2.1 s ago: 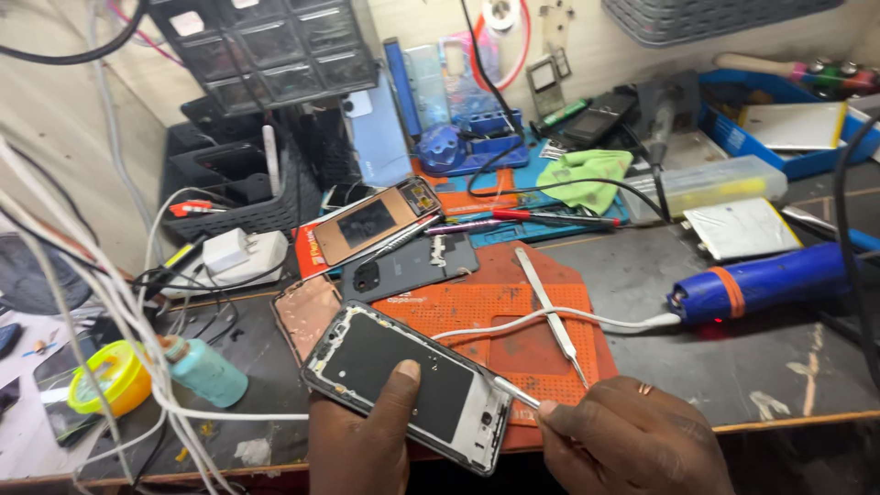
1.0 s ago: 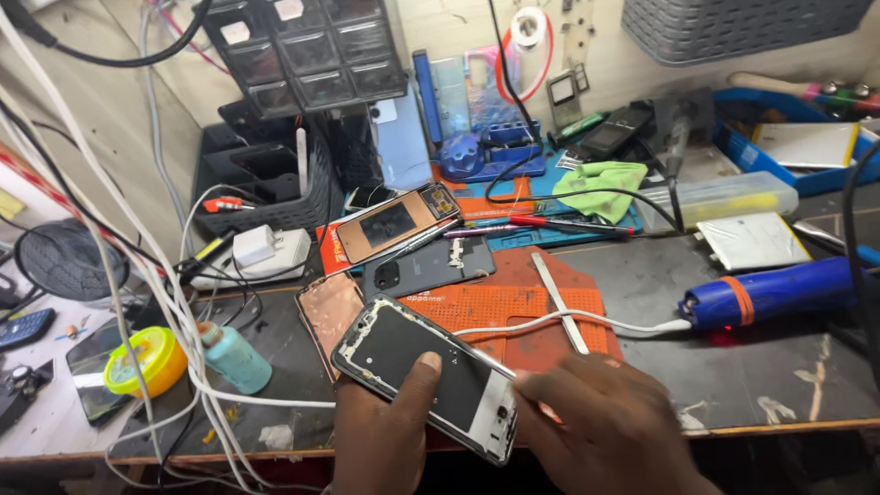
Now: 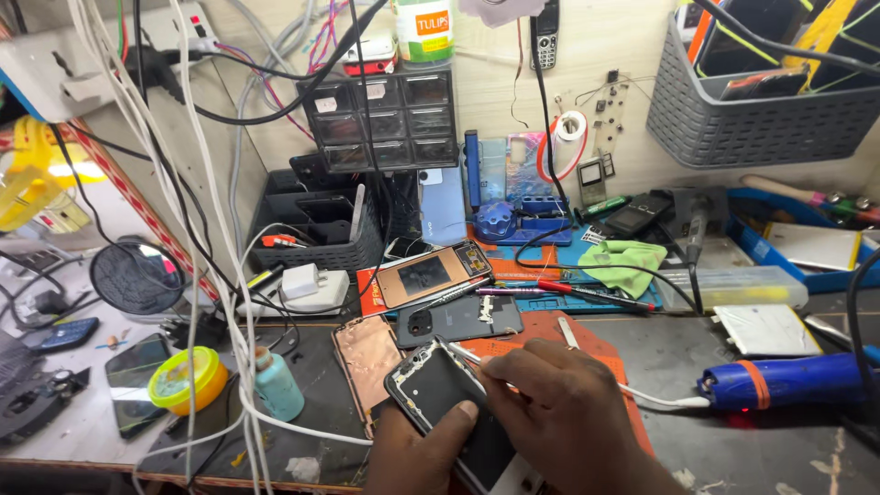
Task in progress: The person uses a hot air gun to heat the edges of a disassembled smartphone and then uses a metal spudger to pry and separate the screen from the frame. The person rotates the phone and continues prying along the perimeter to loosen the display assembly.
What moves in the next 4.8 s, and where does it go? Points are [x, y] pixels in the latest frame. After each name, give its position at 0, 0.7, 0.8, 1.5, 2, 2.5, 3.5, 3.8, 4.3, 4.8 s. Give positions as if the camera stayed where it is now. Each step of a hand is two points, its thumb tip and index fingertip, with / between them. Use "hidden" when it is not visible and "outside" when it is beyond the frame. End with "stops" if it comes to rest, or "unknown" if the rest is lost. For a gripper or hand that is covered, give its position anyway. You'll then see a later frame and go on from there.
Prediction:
black and silver phone frame: [454, 419] [479, 429] [482, 429] [489, 474] [496, 467] [494, 469] [488, 469] stops
metal spudger blade: [476, 360] [578, 395] [571, 393] [609, 437] [610, 442] [592, 435] [595, 440] [600, 439] [594, 427] [601, 430]
left hand: [464, 409]/[455, 366] [489, 413]/[492, 384] [491, 407]/[494, 389] [491, 429]/[491, 438] [491, 436]/[487, 432] [494, 437]/[476, 447] [487, 436]/[498, 430] [488, 434]/[497, 431] [488, 434]/[468, 451] [488, 432]/[481, 440]
right hand: [496, 386]/[503, 380] [571, 408]/[575, 390] [567, 406]/[573, 390] [609, 437]/[613, 431] [605, 443]/[638, 494] [600, 439]/[599, 426] [598, 438]/[596, 424] [609, 445]/[607, 431] [597, 444]/[602, 433] [602, 443]/[602, 431]

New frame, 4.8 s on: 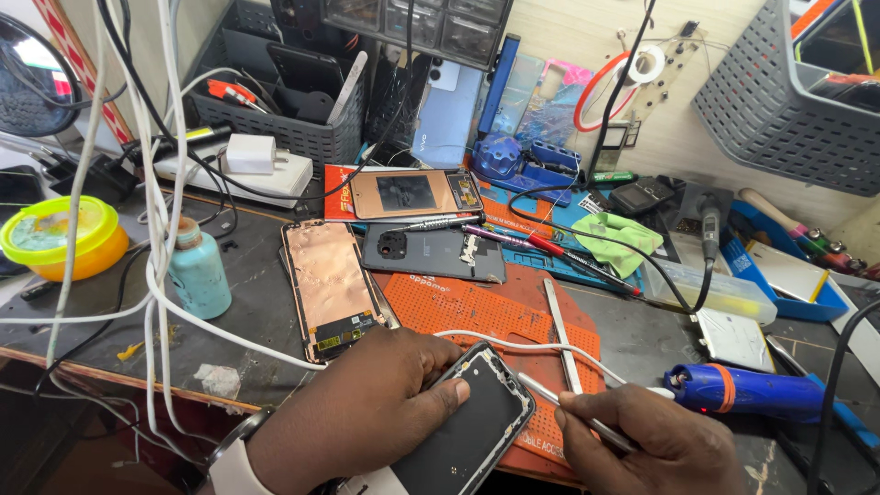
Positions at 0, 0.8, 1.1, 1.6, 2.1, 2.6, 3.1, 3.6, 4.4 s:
metal spudger blade: [569, 408] [566, 413] [571, 414] [570, 411] [560, 394] [567, 394] [562, 394] [562, 401] [558, 391]
left hand: [464, 391]/[447, 396] [466, 394]/[465, 392] [467, 394]/[451, 388] [462, 391]/[456, 389] [462, 389]/[461, 395] [475, 388]/[469, 391] [468, 385]/[455, 397] [464, 392]/[435, 408] [463, 384]/[456, 394]
right hand: [568, 422]/[569, 409] [559, 421]/[567, 410] [571, 418]/[577, 409] [569, 417]/[578, 407] [560, 406]/[568, 395] [566, 405]/[578, 395] [573, 412]/[583, 402] [563, 418]/[568, 400] [556, 405]/[569, 392]

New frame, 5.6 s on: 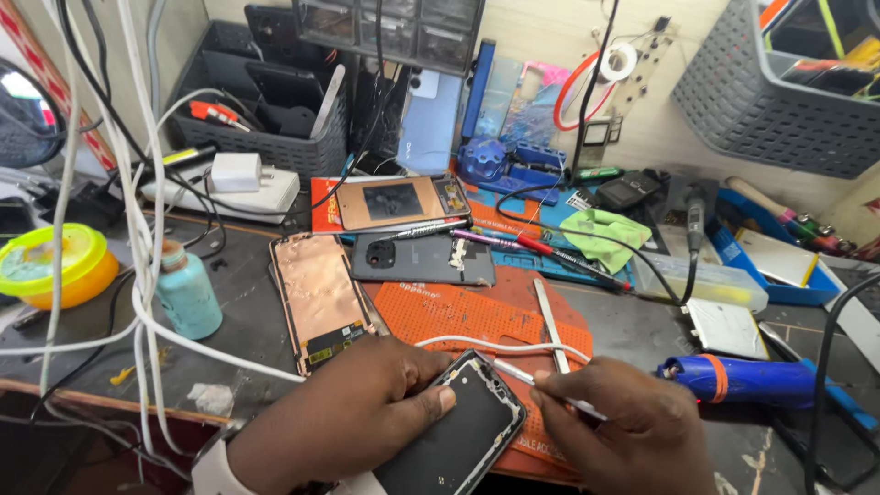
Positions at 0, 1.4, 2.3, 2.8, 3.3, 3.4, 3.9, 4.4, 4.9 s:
black and silver phone frame: [443, 437] [435, 446] [441, 440] [443, 444] [447, 442] [447, 445] [444, 457] [454, 446] [432, 417]
metal spudger blade: [543, 386] [544, 388] [545, 401] [556, 403] [551, 332] [530, 331] [684, 285] [575, 362] [622, 384]
left hand: [450, 403]/[428, 408] [452, 409]/[469, 399] [459, 401]/[470, 401] [464, 408]/[477, 395] [453, 412]/[460, 402] [462, 417]/[466, 421] [458, 424]/[474, 412] [275, 356]/[440, 337] [384, 379]/[391, 322]
right hand: [541, 402]/[547, 388] [551, 410]/[549, 386] [550, 422]/[560, 409] [548, 415]/[559, 404] [566, 380]/[552, 359] [518, 373]/[520, 350] [699, 307]/[669, 326] [564, 396]/[566, 374] [639, 423]/[645, 386]

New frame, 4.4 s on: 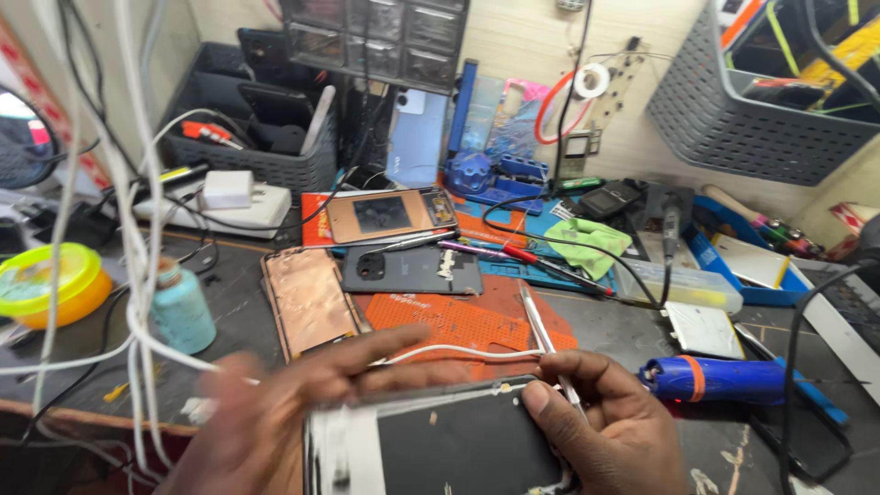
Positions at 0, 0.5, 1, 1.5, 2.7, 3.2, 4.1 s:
black and silver phone frame: [437, 443] [418, 419] [412, 430] [410, 429] [405, 428] [411, 428] [409, 434]
metal spudger blade: [553, 360] [598, 379] [607, 474] [586, 472] [569, 439] [563, 440] [579, 448]
left hand: [264, 359]/[419, 338] [371, 384]/[376, 330] [365, 394]/[369, 350] [362, 393]/[366, 354] [356, 398]/[363, 352] stops
right hand: [542, 393]/[545, 372] [615, 416]/[620, 380] [621, 477]/[632, 454] [613, 484]/[618, 460] [578, 451]/[591, 451] [576, 455]/[595, 458] [578, 459]/[603, 472]

